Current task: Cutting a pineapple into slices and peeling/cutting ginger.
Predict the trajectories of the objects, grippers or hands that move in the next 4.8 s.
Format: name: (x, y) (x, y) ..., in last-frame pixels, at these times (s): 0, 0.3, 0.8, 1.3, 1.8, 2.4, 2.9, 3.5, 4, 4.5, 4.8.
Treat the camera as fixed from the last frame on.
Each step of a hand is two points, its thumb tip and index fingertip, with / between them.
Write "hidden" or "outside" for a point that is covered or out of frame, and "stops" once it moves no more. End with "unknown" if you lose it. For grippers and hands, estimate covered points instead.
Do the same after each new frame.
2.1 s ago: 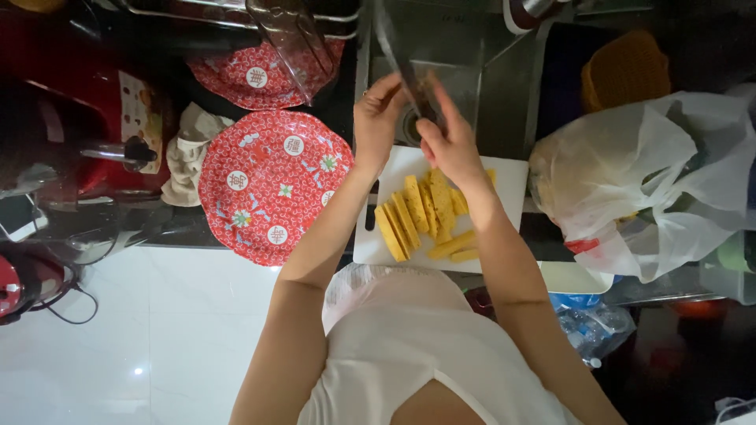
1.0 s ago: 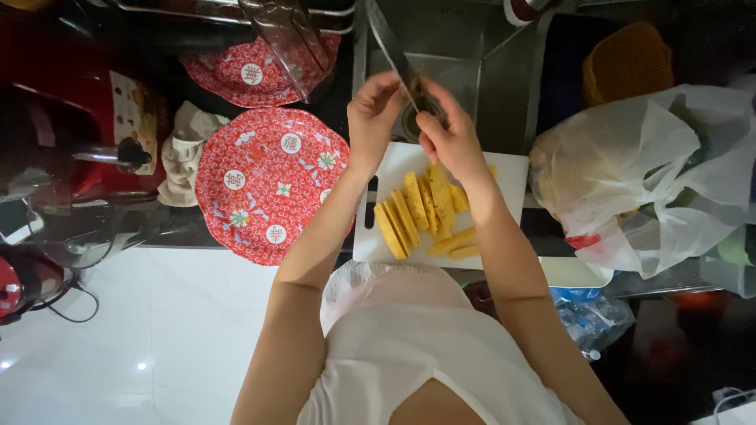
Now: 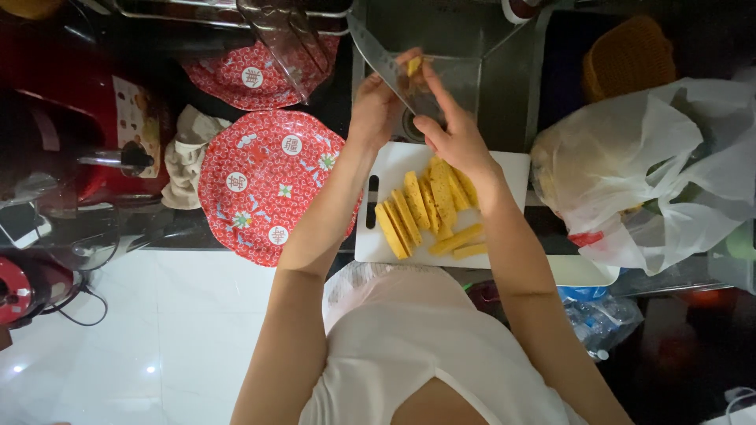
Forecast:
small piece of ginger: (412, 66) (412, 66) (413, 72) (414, 75) (414, 81) (413, 82) (413, 80) (412, 85) (413, 89) stops
left hand: (401, 72)/(414, 54) (400, 76)/(409, 60) (392, 79)/(399, 76) (394, 79)/(408, 70) (392, 87)/(400, 82) (394, 85)/(401, 80) (397, 89)/(406, 78) stops
right hand: (417, 125)/(426, 68) (413, 118)/(425, 66) (408, 118)/(423, 72) (416, 120)/(433, 76) (406, 125)/(423, 80) (408, 124)/(425, 79) (411, 124)/(423, 82) (415, 135)/(427, 80) (416, 130)/(424, 82) (410, 123)/(417, 85) (409, 122)/(417, 84)

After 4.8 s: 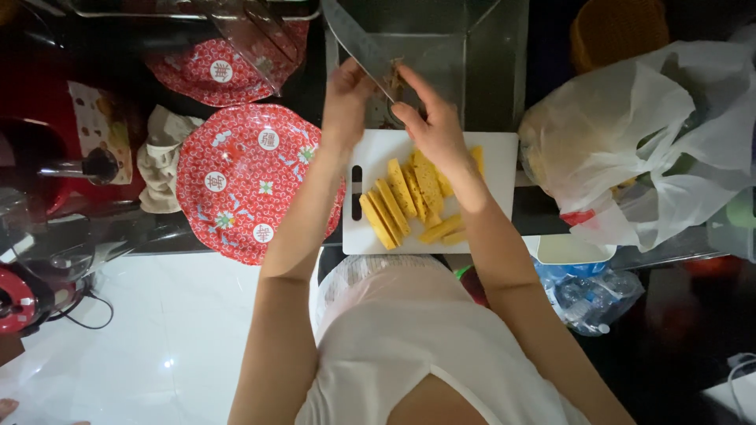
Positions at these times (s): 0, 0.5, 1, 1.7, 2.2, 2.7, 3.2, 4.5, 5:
large kitchen knife: (369, 56) (389, 51) (410, 63) (365, 58) (412, 61) (367, 61) (367, 60) (432, 59) (434, 58)
small piece of ginger: (391, 74) (401, 76) (410, 83) (393, 63) (396, 77) (391, 66) (392, 65) hidden (561, 20)
left hand: (380, 77)/(386, 64) (392, 89)/(388, 73) (406, 92)/(406, 81) (382, 80)/(382, 63) (388, 78)/(393, 74) (378, 81)/(385, 60) (373, 74)/(385, 61) (359, 106)/(355, 103) (559, 25)/outside
right hand: (395, 107)/(400, 67) (404, 110)/(412, 70) (420, 92)/(415, 82) (394, 116)/(411, 64) (420, 94)/(414, 63) (399, 123)/(411, 68) (399, 121)/(407, 72) (443, 107)/(468, 58) (443, 91)/(450, 63)

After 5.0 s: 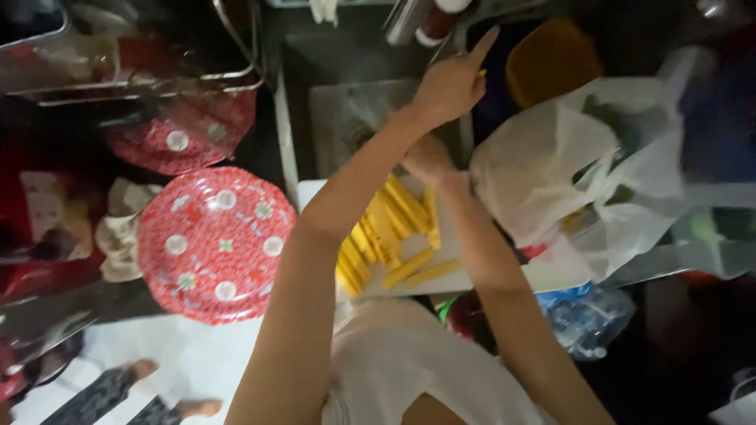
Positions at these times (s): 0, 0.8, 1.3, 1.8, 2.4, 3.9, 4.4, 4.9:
large kitchen knife: (376, 116) (341, 103) (345, 116) (360, 90) (367, 125) (443, 184) (465, 195) (452, 201)
small piece of ginger: (481, 74) hidden hidden hidden hidden hidden hidden (447, 218)
thin metal faucet lever: hidden (511, 20) (511, 20) (511, 20) (484, 28) hidden hidden hidden
left hand: (481, 78)/(492, 24) (392, 85)/(388, 78) (388, 85)/(388, 80) (399, 77)/(407, 64) (504, 44)/(501, 39) (343, 172)/(345, 161) (445, 223)/(457, 218) (441, 219)/(446, 213)
right hand: (389, 144)/(392, 118) (361, 127)/(363, 116) (369, 112)/(365, 124) (382, 108)/(367, 110) (369, 152)/(376, 126) (434, 210)/(446, 191) (465, 240)/(473, 222) (460, 244)/(465, 228)

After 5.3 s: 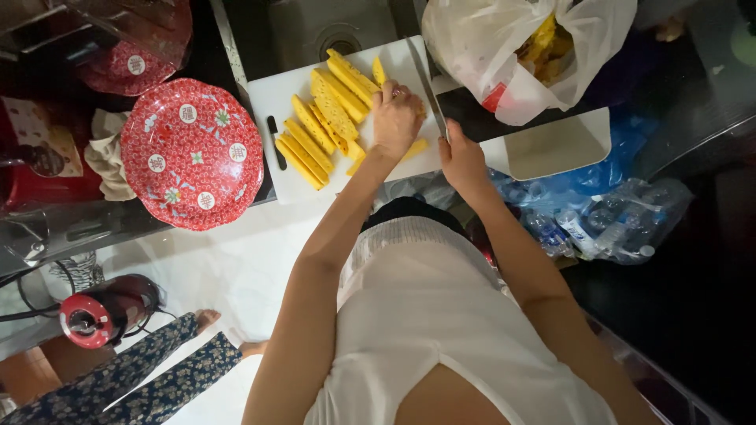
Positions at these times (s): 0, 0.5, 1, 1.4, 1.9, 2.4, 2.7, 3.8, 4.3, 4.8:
large kitchen knife: (429, 87) (347, 72) (230, 34) outside (204, 31) outside outside outside outside outside
small piece of ginger: (421, 113) (381, 76) (269, 44) (248, 44) (241, 21) (246, 5) outside (242, 1) outside (345, 33)
left hand: (419, 112)/(416, 104) (381, 98)/(374, 82) (270, 66)/(261, 43) (256, 54)/(247, 39) (246, 43)/(234, 15) (273, 37)/(262, 22) (248, 8)/outside (245, 13)/outside (221, 4)/outside (342, 53)/(348, 38)
right hand: (440, 139)/(444, 120) (387, 117)/(390, 66) (276, 84)/(266, 34) (265, 46)/(261, 10) (260, 60)/(239, 2) (269, 37)/outside (283, 7)/outside (254, 16)/outside outside outside

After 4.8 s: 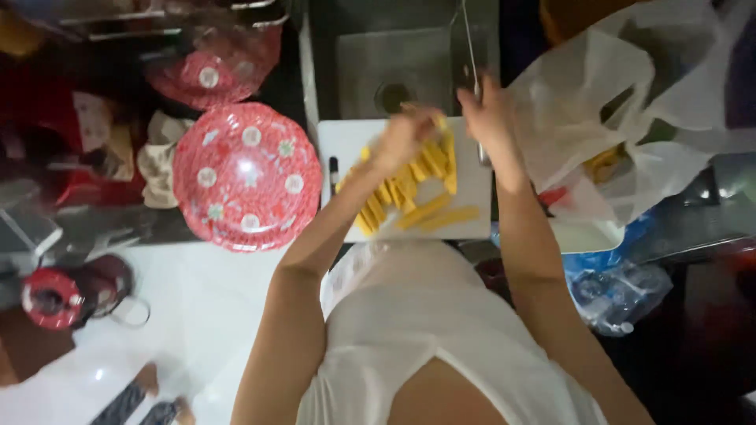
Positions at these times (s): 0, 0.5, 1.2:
large kitchen knife: (471, 59) (500, 164) (480, 175)
small piece of ginger: (439, 122) (480, 178) (480, 178)
left hand: (430, 137)/(440, 126) (475, 173)/(479, 168) (466, 159)/(483, 141)
right hand: (457, 97)/(465, 80) (496, 200)/(506, 198) (484, 206)/(492, 202)

